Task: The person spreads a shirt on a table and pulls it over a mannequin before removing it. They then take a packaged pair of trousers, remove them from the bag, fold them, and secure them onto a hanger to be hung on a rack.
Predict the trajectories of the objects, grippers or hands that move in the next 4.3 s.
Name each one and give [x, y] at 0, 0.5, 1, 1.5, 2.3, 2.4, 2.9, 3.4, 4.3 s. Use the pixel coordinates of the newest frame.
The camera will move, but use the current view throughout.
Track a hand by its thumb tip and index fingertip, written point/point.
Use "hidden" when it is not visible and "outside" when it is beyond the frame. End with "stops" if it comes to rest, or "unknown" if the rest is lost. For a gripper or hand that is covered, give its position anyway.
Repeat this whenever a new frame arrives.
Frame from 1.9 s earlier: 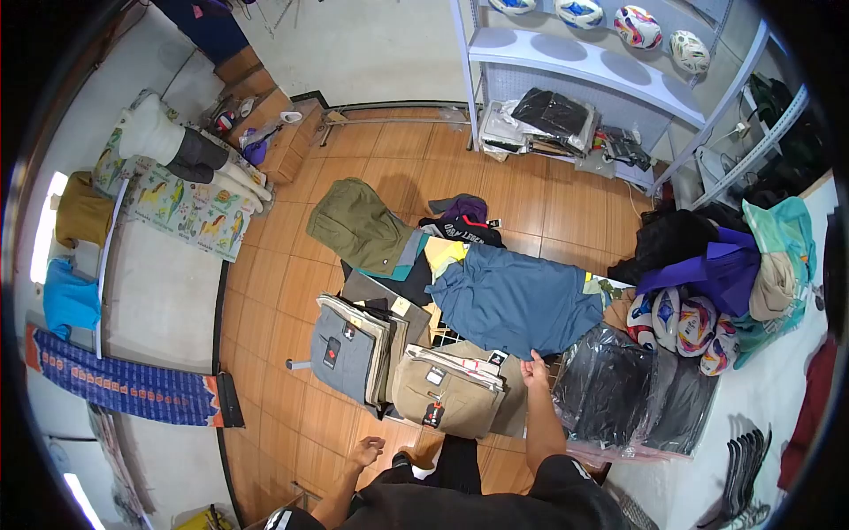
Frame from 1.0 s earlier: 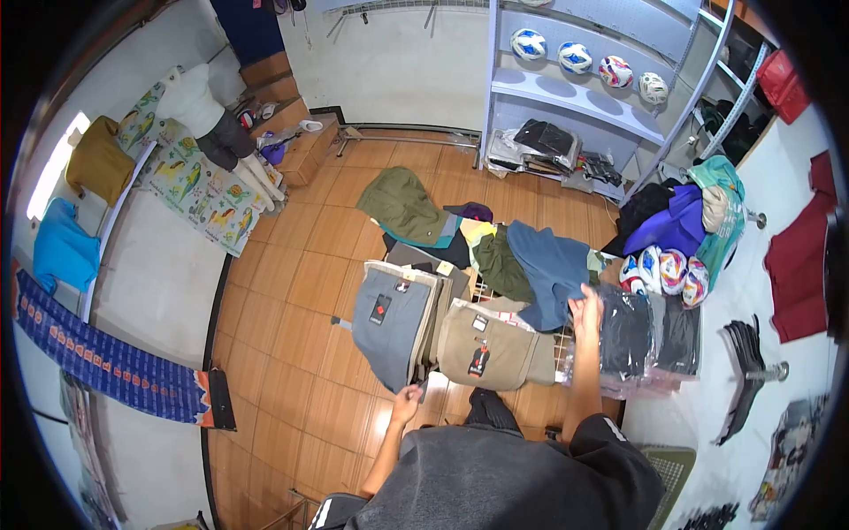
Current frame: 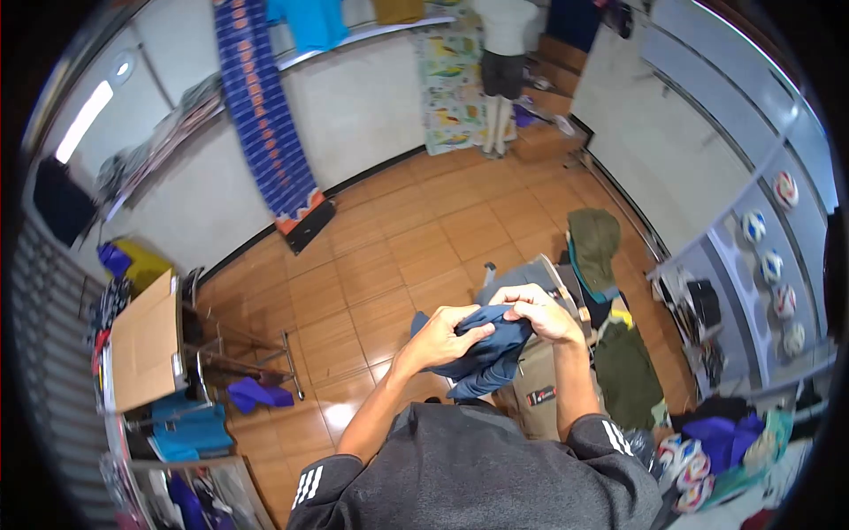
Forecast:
blue t-shirt: [480, 347] [391, 322] [284, 342] [179, 325] [135, 256] [134, 257] [116, 270] [100, 291] [160, 340]
left hand: [489, 334]/[489, 323] [375, 281]/[380, 280] [207, 323]/[215, 318] [146, 374]/[156, 368] [143, 314]/[152, 311] [144, 317]/[151, 313] [118, 322]/[125, 319] [88, 345]/[90, 353] [195, 377]/[195, 385]
right hand: [505, 314]/[490, 314] [433, 333]/[426, 310] [347, 301]/[359, 304] [209, 231]/[217, 245] [119, 202]/[118, 206] [119, 207]/[115, 208] [110, 231]/[103, 230] [100, 233]/[99, 225] [198, 273]/[196, 274]

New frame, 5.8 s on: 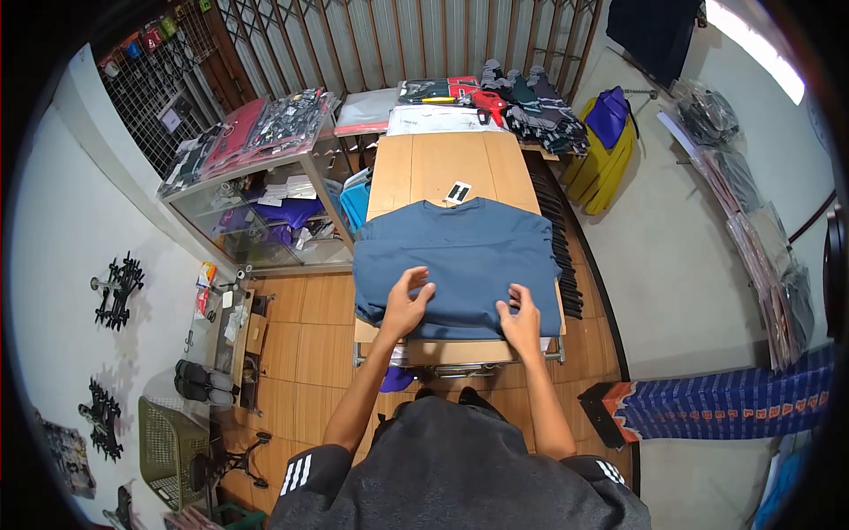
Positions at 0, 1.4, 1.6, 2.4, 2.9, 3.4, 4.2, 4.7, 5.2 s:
blue t-shirt: [456, 268] [459, 267] [458, 269] [459, 281] [468, 318] outside hidden hidden hidden
left hand: [432, 284]/[425, 270] [423, 244]/[424, 238] [428, 250]/[428, 248] [445, 252]/[440, 231] [432, 212]/[428, 208] [612, 409]/[597, 410] outside unknown
right hand: [501, 303]/[513, 287] [487, 308]/[496, 296] [486, 306]/[497, 291] [474, 388]/[476, 369] [536, 461]/[539, 449] outside unknown

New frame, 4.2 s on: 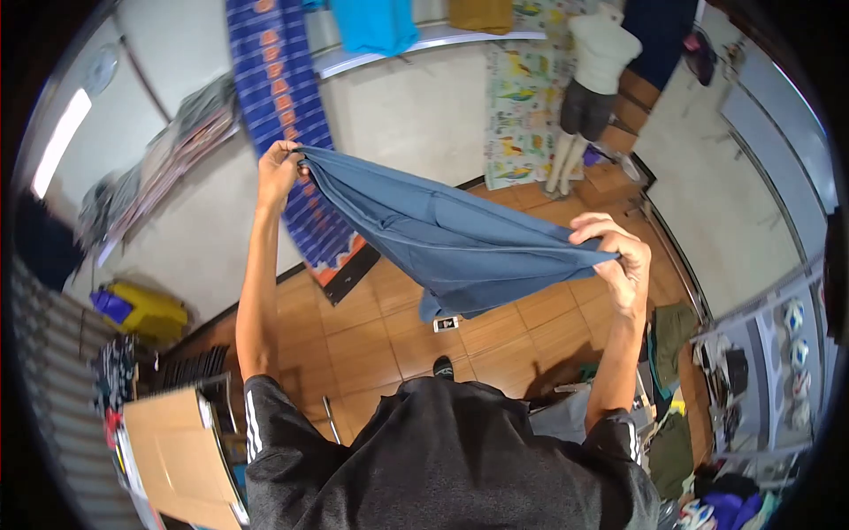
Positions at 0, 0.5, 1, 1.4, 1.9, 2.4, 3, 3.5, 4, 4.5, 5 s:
blue t-shirt: [458, 245] [564, 208] [620, 151] [636, 106] [626, 76] [617, 55] [616, 35] [610, 28] [607, 40] stops
left hand: [300, 153]/[300, 149] [569, 174]/[568, 175] [606, 140]/[599, 134] [629, 103]/[623, 99] [621, 68]/[617, 70] [610, 48]/[609, 49] [605, 24]/[604, 23] [597, 1]/outside [595, 5]/[593, 5] stops
right hand: [595, 264]/[600, 267] [580, 149]/[589, 158] [653, 126]/[650, 131] [651, 104]/[650, 108] [644, 63]/[642, 67] [631, 49]/[631, 55] [633, 36]/[632, 35] [627, 14]/[626, 14] [625, 17]/[624, 20] stops

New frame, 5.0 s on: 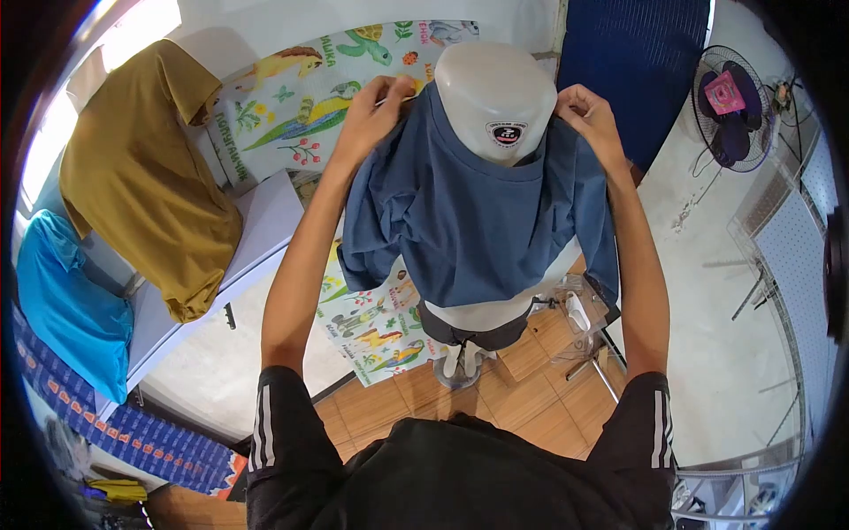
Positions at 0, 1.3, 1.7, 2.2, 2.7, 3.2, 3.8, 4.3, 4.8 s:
blue t-shirt: [478, 225] [443, 163] [436, 161] [426, 172] [418, 192] [471, 205] [502, 144] [519, 145] [497, 191]
left hand: [411, 80]/[411, 89] [375, 136]/[370, 154] [329, 98]/[356, 91] [320, 191]/[341, 183] [373, 246]/[385, 241] [363, 181]/[341, 137] [571, 44]/[548, 44] [562, 38]/[539, 45] [591, 26]/[555, 51]
right hand: [555, 104]/[554, 105] [430, 38]/[455, 46] [433, 40]/[453, 45] [423, 41]/[458, 54] [409, 63]/[446, 39] [609, 184]/[609, 172] [568, 115]/[568, 122] [607, 138]/[601, 142] [559, 254]/[550, 260]

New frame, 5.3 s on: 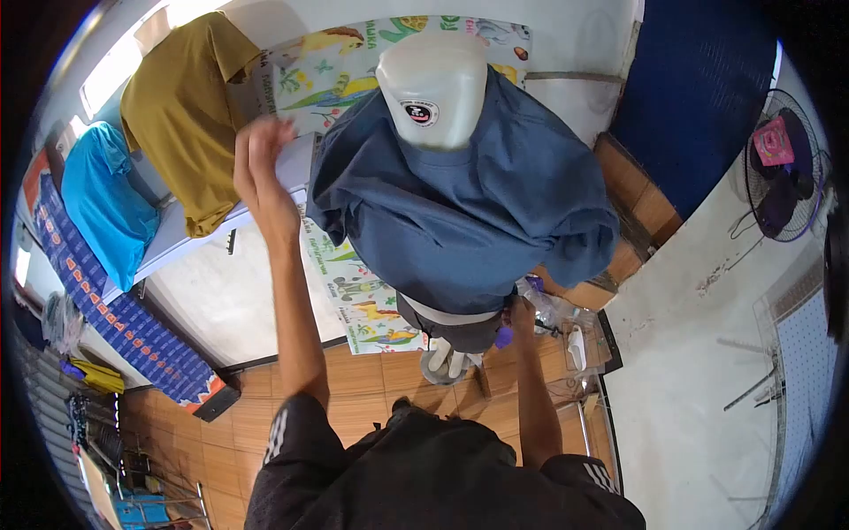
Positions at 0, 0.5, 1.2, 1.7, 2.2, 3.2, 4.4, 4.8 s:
blue t-shirt: [458, 212] [442, 212] [452, 227] [461, 233] [449, 244] [449, 258] [443, 247] [446, 235]
left hand: [253, 135]/[279, 122] [341, 205]/[364, 202] [381, 256]/[389, 259] [399, 254]/[400, 253] [401, 235]/[404, 235] [386, 285]/[386, 279] [396, 305]/[397, 301] [394, 306]/[397, 302]
right hand: [517, 294]/[509, 303] [514, 279]/[499, 272] [515, 315]/[512, 314] [518, 305]/[517, 303] [507, 286]/[514, 277] [501, 340]/[503, 343] [495, 322]/[489, 327] [490, 327]/[484, 327]

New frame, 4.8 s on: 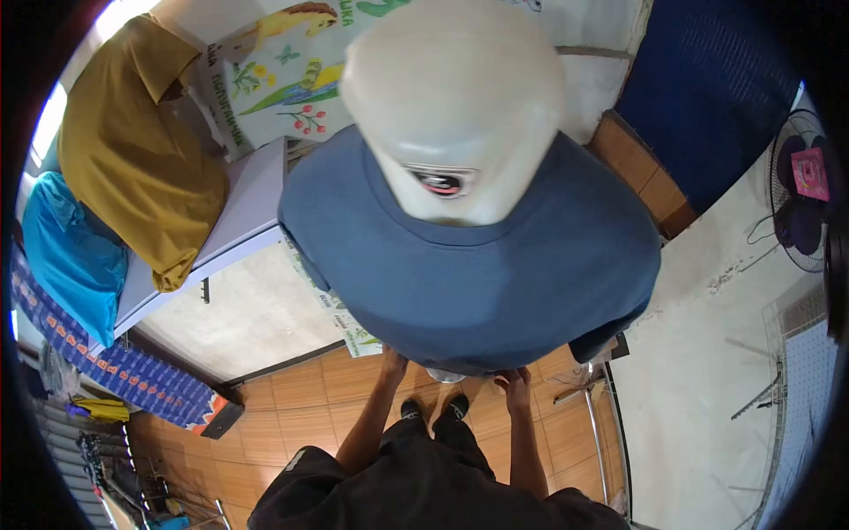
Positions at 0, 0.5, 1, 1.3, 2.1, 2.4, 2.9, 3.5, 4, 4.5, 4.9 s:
dark grey trousers in clear plastic bag: [56, 371] [56, 371] [56, 371] [56, 371] [56, 371] [56, 371] [56, 371] [56, 371] [56, 371] [57, 350] [56, 359]
left hand: [401, 339]/[404, 331] [357, 416]/[359, 421] [278, 517]/[282, 517] outside outside outside [183, 514]/[184, 513] [116, 449]/[117, 449] [57, 386]/[55, 381] [59, 363]/[54, 356] [56, 372]/[54, 364]
right hand: [512, 360]/[504, 358] [487, 412]/[480, 420] [384, 410]/[387, 412] [313, 393]/[315, 394] [220, 470]/[224, 470] [217, 444]/[223, 443] [201, 456]/[204, 458] [102, 406]/[104, 406] [54, 366]/[52, 354] [58, 351]/[56, 343] [59, 364]/[57, 353]

